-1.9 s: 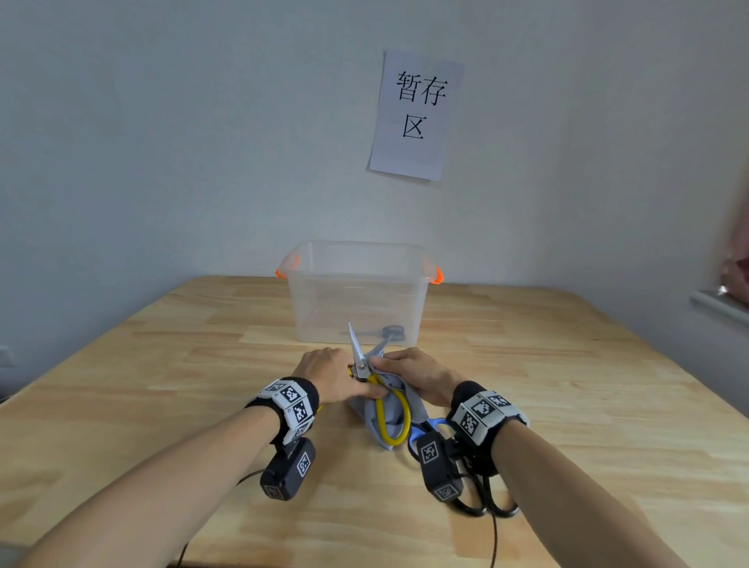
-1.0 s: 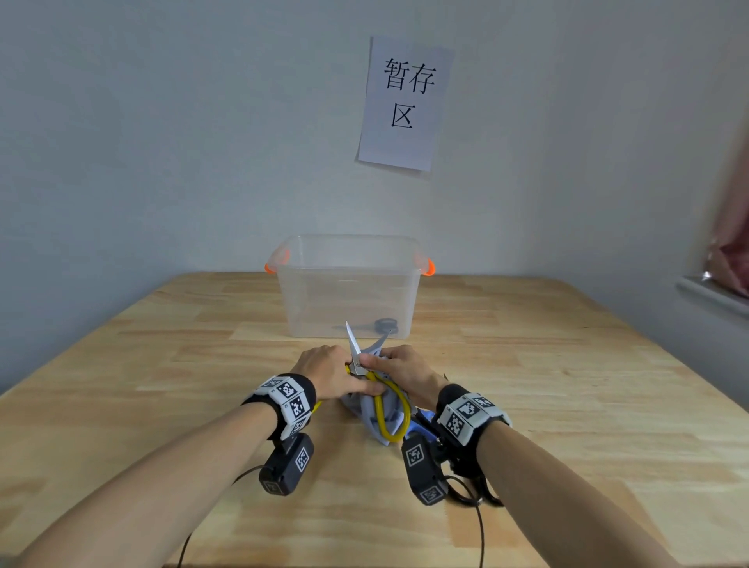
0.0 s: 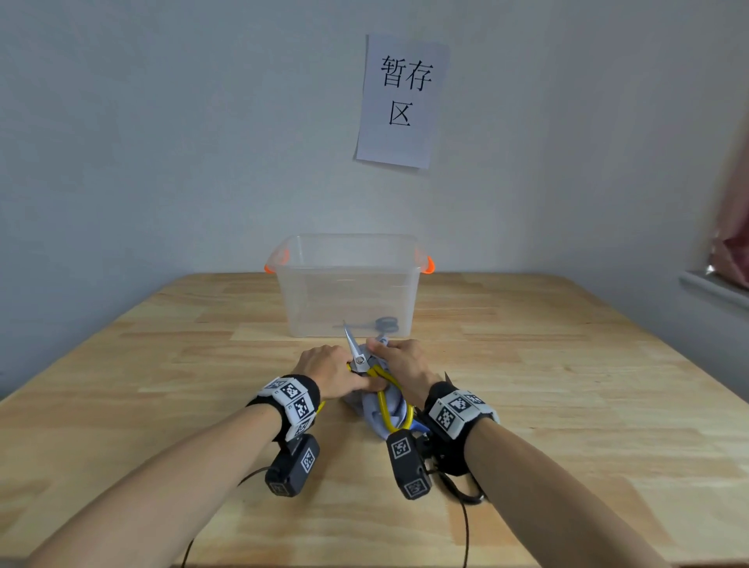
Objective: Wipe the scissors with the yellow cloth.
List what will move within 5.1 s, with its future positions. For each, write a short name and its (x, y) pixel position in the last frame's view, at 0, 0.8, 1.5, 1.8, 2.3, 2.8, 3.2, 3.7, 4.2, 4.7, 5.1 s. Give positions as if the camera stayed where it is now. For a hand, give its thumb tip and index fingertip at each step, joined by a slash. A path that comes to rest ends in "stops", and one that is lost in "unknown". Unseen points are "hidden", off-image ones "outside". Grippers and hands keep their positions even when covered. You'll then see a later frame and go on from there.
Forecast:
yellow-handled scissors: (366, 370) (366, 369) (351, 343) (355, 343) (356, 330) (348, 337) (343, 336) (342, 344) (348, 354) (355, 351) (361, 344)
gray cloth: (382, 403) (381, 381) (369, 401) (369, 406) (375, 403) (374, 407) (374, 395) (380, 392) (384, 387) (377, 392) (370, 394)
left hand: (386, 383)/(350, 380) (384, 382)/(339, 382) (371, 327)/(337, 357) (372, 325)/(351, 356) (368, 320)/(359, 334) (363, 331)/(359, 332) (357, 349)/(348, 355) (364, 348)/(331, 356) (377, 364)/(335, 367) (381, 367)/(342, 366) (384, 359)/(354, 357)
right hand: (370, 341)/(368, 360) (390, 326)/(385, 340) (382, 347)/(371, 364) (382, 359)/(368, 369) (371, 346)/(358, 358) (371, 350)/(366, 364) (380, 344)/(373, 360) (387, 327)/(377, 351) (397, 312)/(399, 326) (378, 333)/(371, 337) (373, 333)/(374, 336)

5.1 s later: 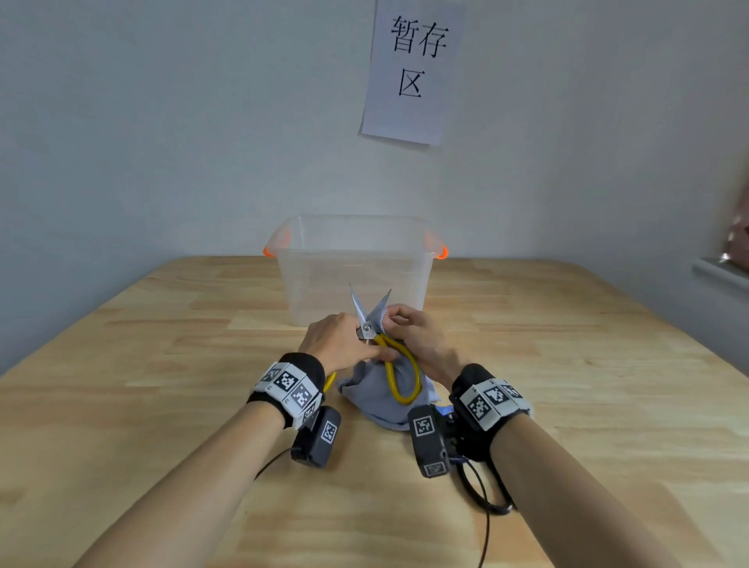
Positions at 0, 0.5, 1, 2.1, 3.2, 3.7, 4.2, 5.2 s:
yellow-handled scissors: (373, 337) (376, 340) (371, 347) (370, 355) (367, 359) stops
left hand: (399, 354)/(366, 351) (402, 357)/(379, 346) (398, 365)/(364, 358) (392, 368)/(360, 366) (392, 372)/(351, 368) stops
right hand: (386, 325)/(388, 328) (380, 320)/(372, 331) (377, 332)/(370, 339) (373, 327)/(368, 348) (369, 323)/(375, 352) (363, 327)/(372, 356) (361, 336)/(366, 364) (363, 328)/(381, 359)

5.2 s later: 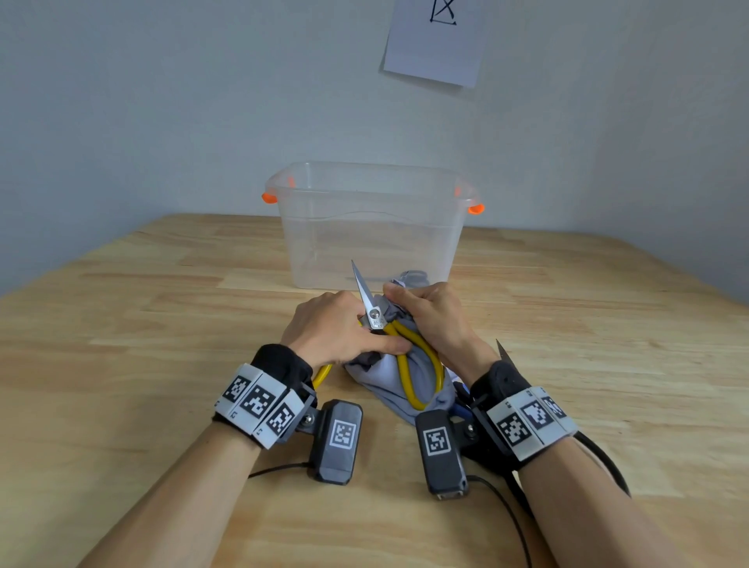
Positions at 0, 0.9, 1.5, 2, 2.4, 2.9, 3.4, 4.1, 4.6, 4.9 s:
right hand: (380, 282)/(400, 325) (404, 272)/(428, 307) (406, 300)/(404, 321) (401, 302)/(390, 295) (396, 315)/(391, 298) (384, 303)/(389, 315) (391, 319)/(390, 306) (383, 305)/(388, 326) (396, 283)/(403, 310) (385, 298)/(378, 311)

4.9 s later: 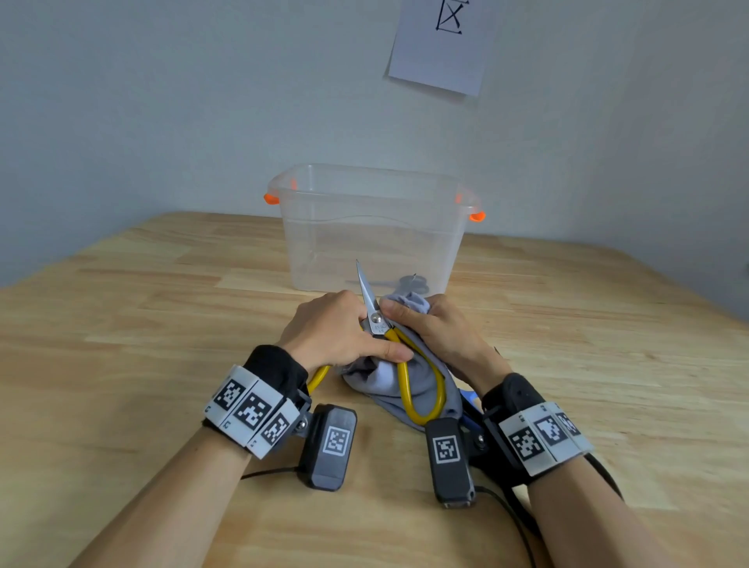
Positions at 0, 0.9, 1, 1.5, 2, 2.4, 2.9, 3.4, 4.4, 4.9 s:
gray cloth: (396, 376) (396, 373) (396, 373) (393, 377) (394, 373) (395, 372) (398, 368) (409, 371) (407, 364) (409, 372)
right hand: (385, 303)/(378, 316) (392, 292)/(413, 324) (385, 299)/(393, 324) (382, 304)/(383, 322) (386, 297)/(386, 311) (391, 292)/(402, 318) (406, 284)/(403, 304) (414, 275)/(403, 299) (400, 297)/(389, 311) (392, 298)/(396, 319)

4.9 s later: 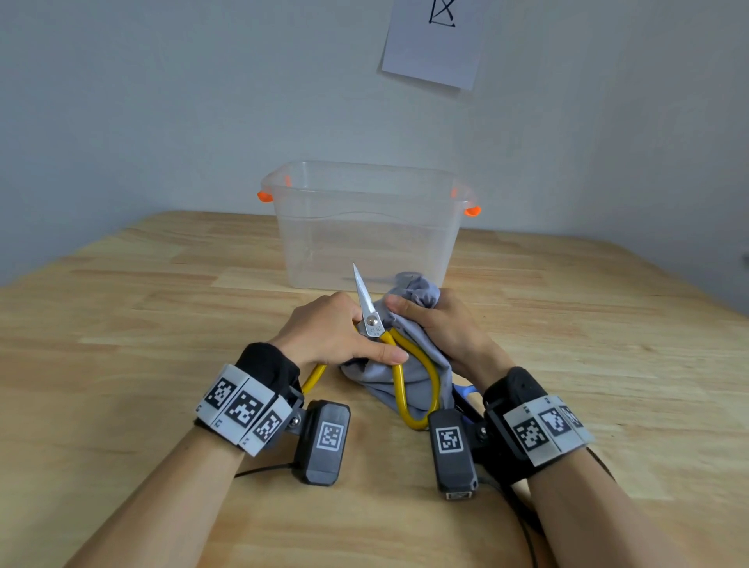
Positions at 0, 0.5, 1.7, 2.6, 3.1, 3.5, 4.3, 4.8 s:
gray cloth: (405, 368) (421, 341) (404, 369) (405, 366) (397, 372) (403, 366) (410, 357) (410, 349)
right hand: (387, 295)/(392, 316) (431, 273)/(423, 285) (386, 299)/(378, 312) (395, 283)/(409, 326) (381, 294)/(385, 334) (395, 286)/(411, 326) (415, 275)/(402, 308) (429, 273)/(419, 307)

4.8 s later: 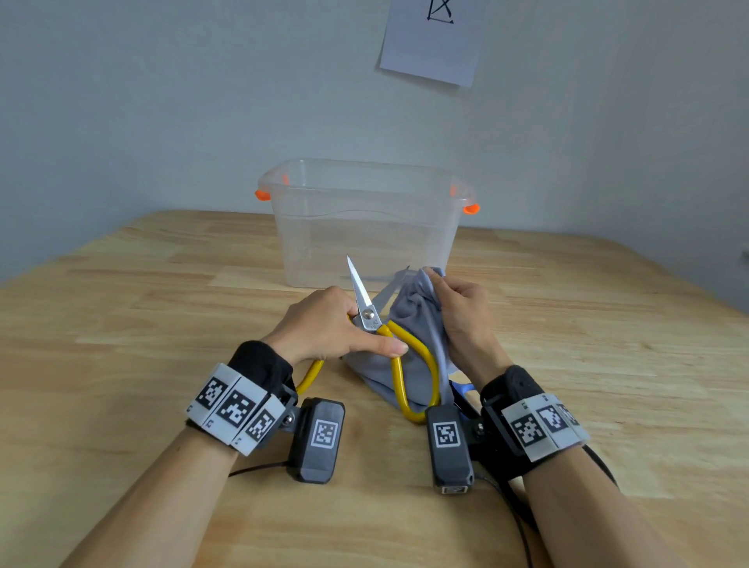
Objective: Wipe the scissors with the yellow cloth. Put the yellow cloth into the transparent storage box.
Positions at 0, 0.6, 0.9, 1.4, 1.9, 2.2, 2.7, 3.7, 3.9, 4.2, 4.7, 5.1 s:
yellow-handled scissors: (376, 326) (344, 282) (339, 280) (345, 287) (341, 286) (343, 287) (343, 288) (350, 254) (358, 240) (363, 245) (370, 249) (383, 154)
gray cloth: (408, 348) (401, 355) (402, 357) (408, 370) stops
left hand: (412, 348)/(362, 338) (384, 291)/(319, 308) (375, 287)/(320, 309) (379, 296)/(341, 309) (370, 296)/(351, 304) (368, 299)/(354, 302) (365, 300)/(355, 300) (352, 251)/(357, 256) (357, 240)/(361, 244) (358, 232)/(361, 242) (336, 256)/(346, 229) (351, 171)/(353, 162)
right hand: (427, 271)/(418, 305) (421, 270)/(417, 312) (464, 259)/(456, 315) (399, 282)/(399, 314) (384, 305)/(380, 319) (382, 312)/(383, 325) (376, 316)/(381, 327) (377, 268)/(384, 258) (378, 294)/(386, 271) (413, 288)/(406, 283) (397, 261)/(434, 269) (408, 169)/(420, 179)

